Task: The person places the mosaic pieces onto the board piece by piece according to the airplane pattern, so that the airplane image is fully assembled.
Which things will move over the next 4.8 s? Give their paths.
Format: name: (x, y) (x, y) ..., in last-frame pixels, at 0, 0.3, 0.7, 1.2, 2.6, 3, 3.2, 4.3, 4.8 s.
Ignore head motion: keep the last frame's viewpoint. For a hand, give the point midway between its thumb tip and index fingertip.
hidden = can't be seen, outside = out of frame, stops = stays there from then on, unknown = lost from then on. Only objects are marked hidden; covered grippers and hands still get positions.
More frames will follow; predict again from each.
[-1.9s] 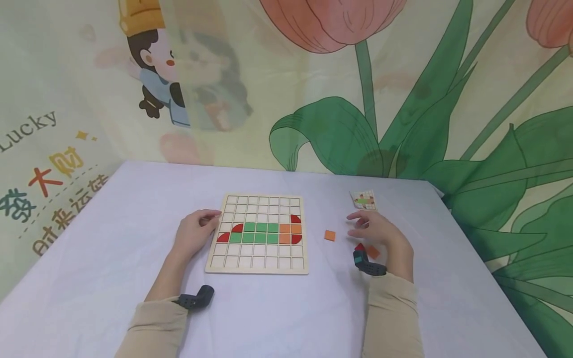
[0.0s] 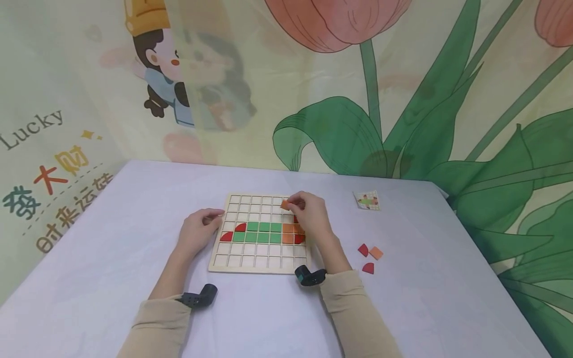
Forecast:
orange square tile: (286, 205) (266, 215) stops
red quarter-circle tile: (364, 250) (364, 250) (364, 250) (364, 250) (364, 250) (364, 250) (364, 250) (364, 250) (346, 232)
right hand: (286, 205) (266, 215) (264, 217) (266, 214) (265, 214) (266, 218) (266, 219) (352, 234) (342, 227)

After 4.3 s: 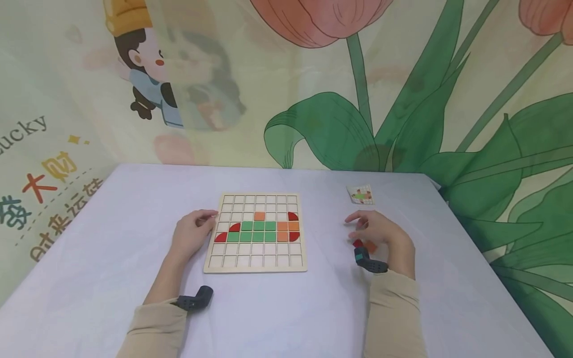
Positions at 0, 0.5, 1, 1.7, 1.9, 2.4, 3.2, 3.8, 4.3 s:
red quarter-circle tile: (358, 244) (340, 228) (314, 216) (317, 216) (315, 213) (280, 206) (262, 207) stops
right hand: (346, 230) (336, 223) (310, 218) (312, 221) (308, 217) (276, 208) (259, 207) stops

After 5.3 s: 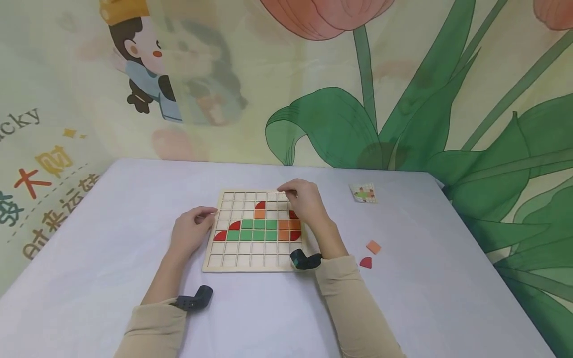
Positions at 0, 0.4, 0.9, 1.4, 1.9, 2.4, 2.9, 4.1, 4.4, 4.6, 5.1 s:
red quarter-circle tile: (366, 263) (366, 262) (365, 262) (346, 255) (315, 228) (319, 216) (321, 211) (257, 246) stops
right hand: (281, 192) (309, 205) (359, 263) (342, 259) (312, 233) (314, 221) (311, 211) (254, 245) stops

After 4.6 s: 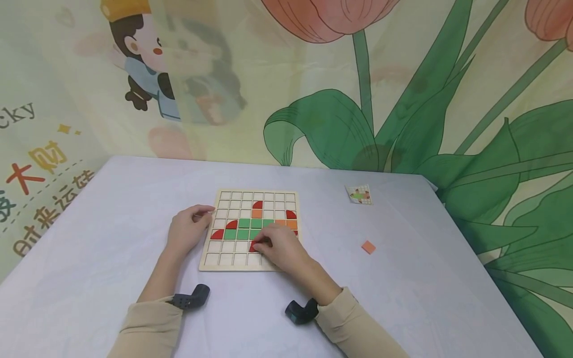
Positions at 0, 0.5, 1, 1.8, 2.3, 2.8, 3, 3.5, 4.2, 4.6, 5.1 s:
right hand: (251, 247) (250, 246) (250, 246) (250, 245) (251, 244) (250, 244) (251, 244) (251, 244) (251, 243) (253, 242) (263, 238)

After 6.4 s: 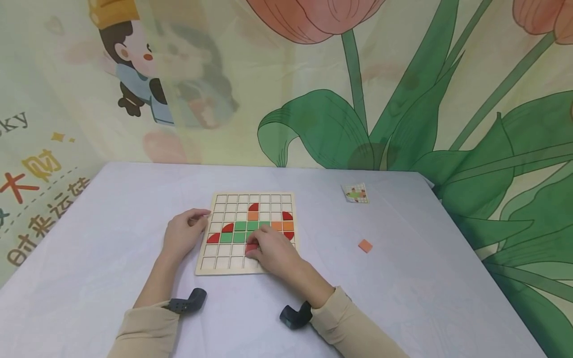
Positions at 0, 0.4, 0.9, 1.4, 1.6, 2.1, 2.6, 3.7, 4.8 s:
red quarter-circle tile: (252, 248) (266, 236) (313, 238) (313, 238) (313, 238) (313, 238) (313, 238) (308, 234) (247, 260)
orange square tile: (365, 246) (365, 246) (363, 244) (361, 242) (356, 234) (295, 219) (250, 247) stops
right hand: (245, 250) (263, 239) (313, 234) (359, 242) (353, 235) (292, 221) (247, 247) (305, 240) (244, 265)

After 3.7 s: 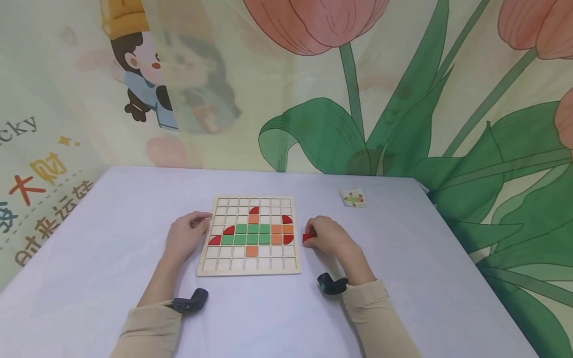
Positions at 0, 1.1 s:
red quarter-circle tile: (307, 237) (248, 261)
right hand: (304, 242) (244, 266)

